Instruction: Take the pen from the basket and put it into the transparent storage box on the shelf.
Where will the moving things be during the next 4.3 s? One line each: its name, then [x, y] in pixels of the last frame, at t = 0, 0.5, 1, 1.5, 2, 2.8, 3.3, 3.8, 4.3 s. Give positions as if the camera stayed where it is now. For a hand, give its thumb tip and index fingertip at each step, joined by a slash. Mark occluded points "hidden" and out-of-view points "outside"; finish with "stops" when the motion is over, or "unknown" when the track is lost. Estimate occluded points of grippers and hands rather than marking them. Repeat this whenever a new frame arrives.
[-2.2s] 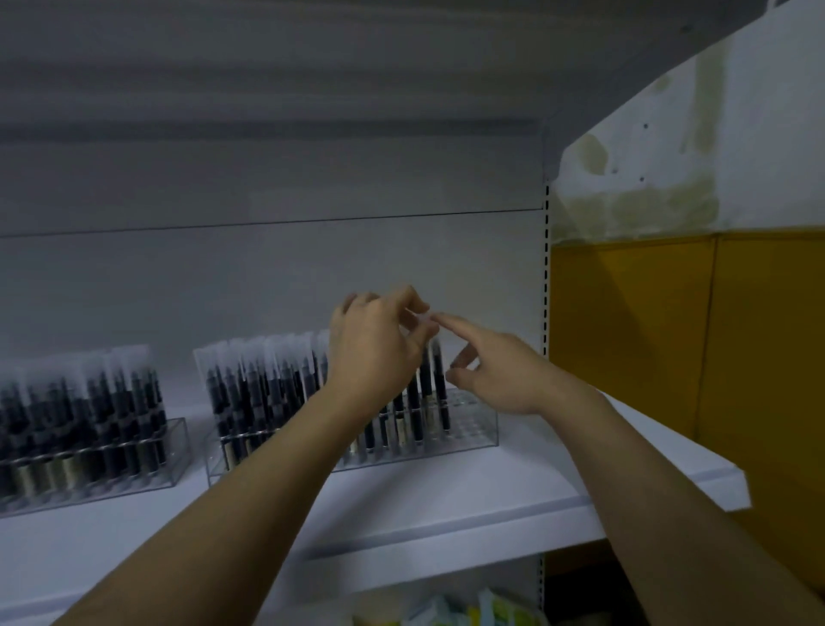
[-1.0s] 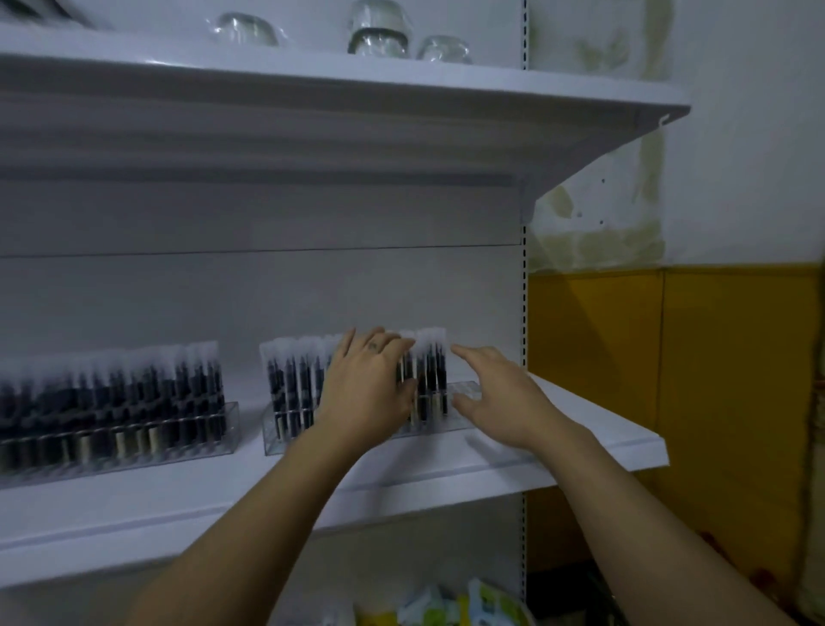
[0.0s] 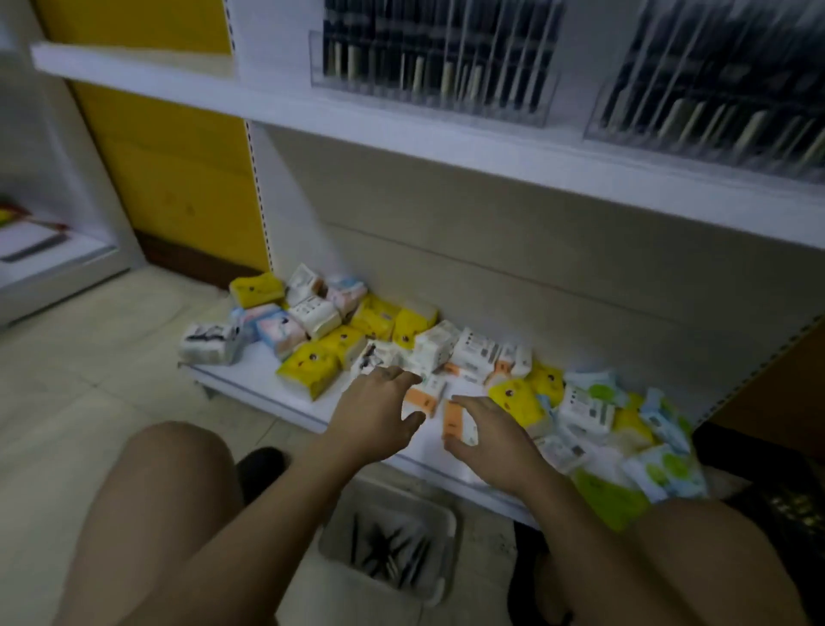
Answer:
black pen with clear cap: hidden hidden hidden hidden [355, 516] [412, 415] [578, 343] outside outside
black pen with clear cap: hidden hidden hidden [387, 565] [397, 556] [455, 443] [611, 338] outside outside
left hand: [427, 410]/[422, 371] [387, 502]/[377, 476] [377, 530]/[371, 543] [381, 526]/[382, 539] [372, 528]/[370, 521] [415, 412]/[414, 398] [589, 287]/[585, 276] outside outside
right hand: [442, 437]/[451, 390] [422, 514]/[419, 504] [400, 559]/[400, 566] [388, 556]/[383, 567] [398, 554]/[401, 556] [445, 441]/[438, 451] [607, 301]/[603, 311] outside outside

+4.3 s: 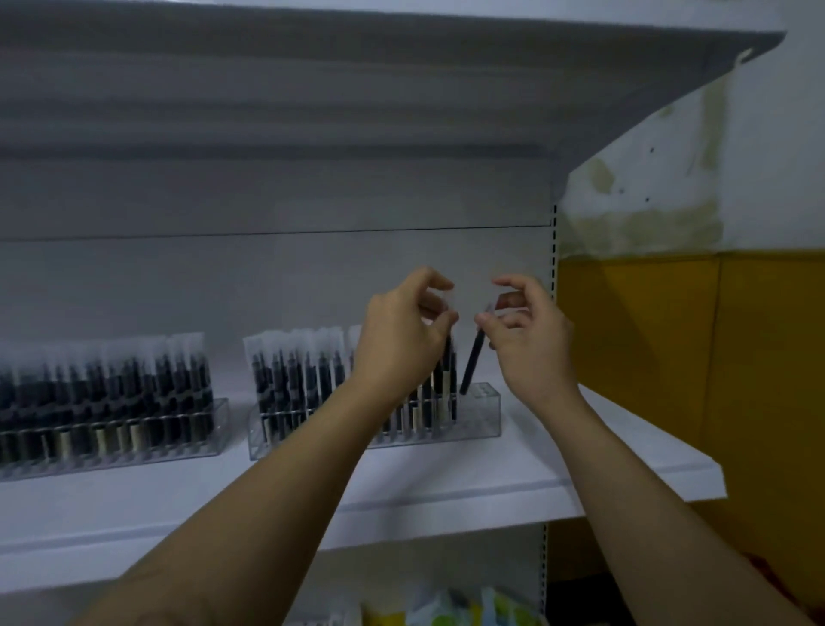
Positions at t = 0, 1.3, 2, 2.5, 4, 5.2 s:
black pen with clear cap: [476, 348] [454, 379] hidden hidden hidden hidden
left hand: [456, 307]/[451, 285] [421, 392]/[421, 334] outside outside outside outside
right hand: [477, 309]/[492, 280] [446, 412]/[445, 328] outside/[231, 621] outside outside outside

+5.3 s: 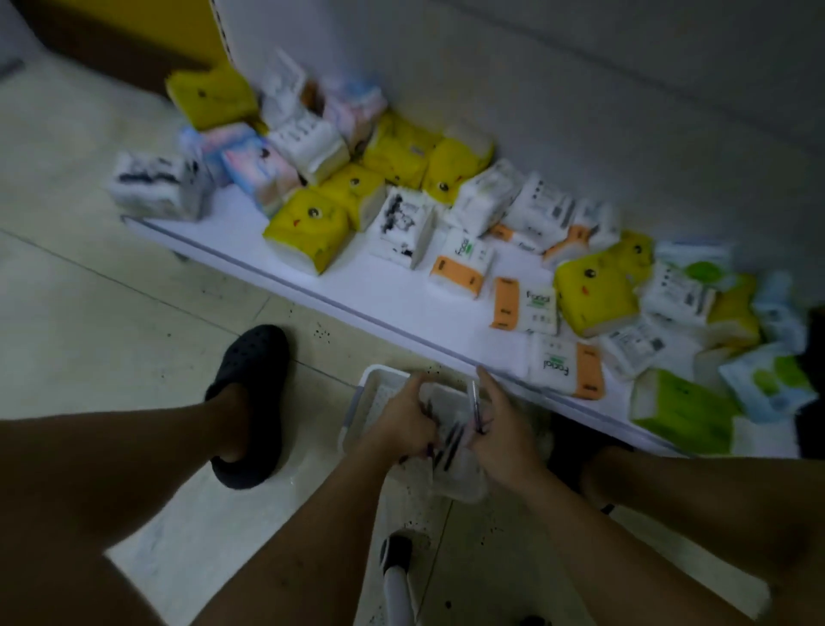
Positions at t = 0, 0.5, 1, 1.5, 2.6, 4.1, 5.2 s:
black pen with clear cap: [429, 441] [557, 376] hidden hidden hidden hidden hidden
black pen with clear cap: [476, 408] [615, 400] hidden hidden hidden hidden hidden
left hand: [438, 432]/[437, 381] [599, 329]/[603, 262] unknown
right hand: [468, 435]/[474, 366] [596, 350]/[617, 303] unknown

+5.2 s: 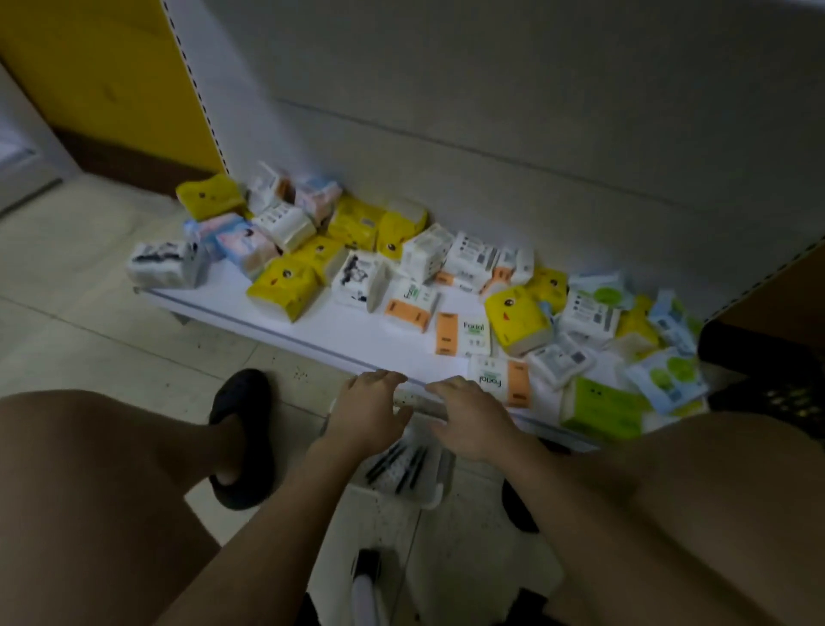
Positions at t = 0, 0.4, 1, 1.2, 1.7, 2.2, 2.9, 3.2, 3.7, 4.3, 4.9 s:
black pen with clear cap: [382, 463] [382, 463] [382, 463] [382, 463] [380, 451] [387, 460] [430, 326] [518, 249] outside hidden hidden
black pen with clear cap: [418, 469] [418, 469] [418, 469] [418, 469] [410, 460] [416, 474] [454, 378] [540, 319] outside hidden outside
left hand: [414, 405]/[405, 372] [389, 433]/[382, 428] [381, 483]/[384, 462] [385, 483]/[386, 454] [387, 467]/[376, 461] [390, 460]/[380, 439] [428, 321]/[437, 336] [529, 243]/[528, 268] outside unknown
right hand: [425, 420]/[425, 386] [432, 459]/[428, 448] [403, 482]/[409, 477] [400, 477]/[412, 476] [389, 469]/[401, 471] [407, 467]/[411, 455] [450, 353]/[463, 331] [543, 275]/[575, 216] unknown

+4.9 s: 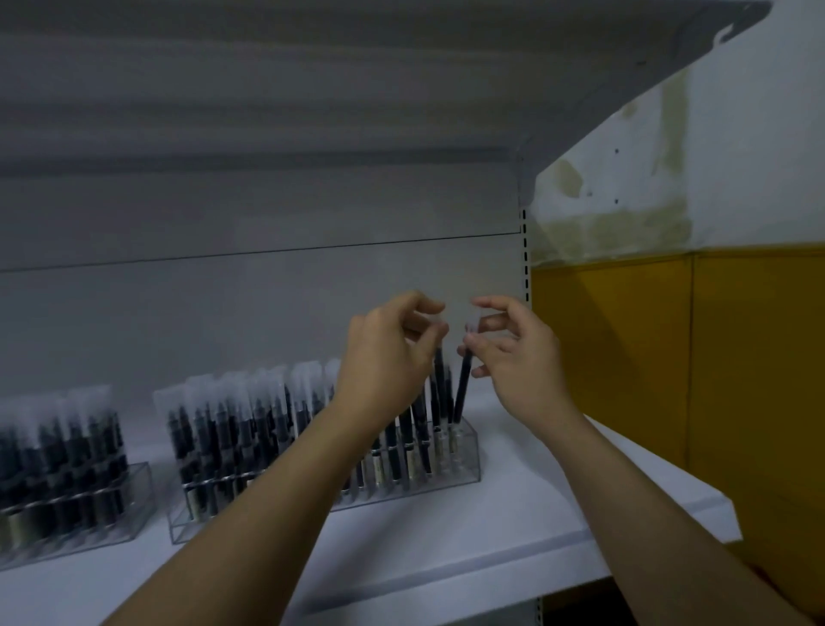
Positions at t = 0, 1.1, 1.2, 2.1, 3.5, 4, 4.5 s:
black pen with clear cap: [438, 364] [432, 415] [432, 415] hidden hidden hidden hidden
black pen with clear cap: [464, 372] [449, 409] [449, 409] hidden hidden hidden hidden
left hand: [445, 319]/[443, 307] [432, 373]/[427, 328] [423, 385]/[410, 323] outside outside unknown
right hand: [468, 331]/[473, 303] [457, 372]/[444, 323] [452, 385]/[449, 325] outside outside outside outside

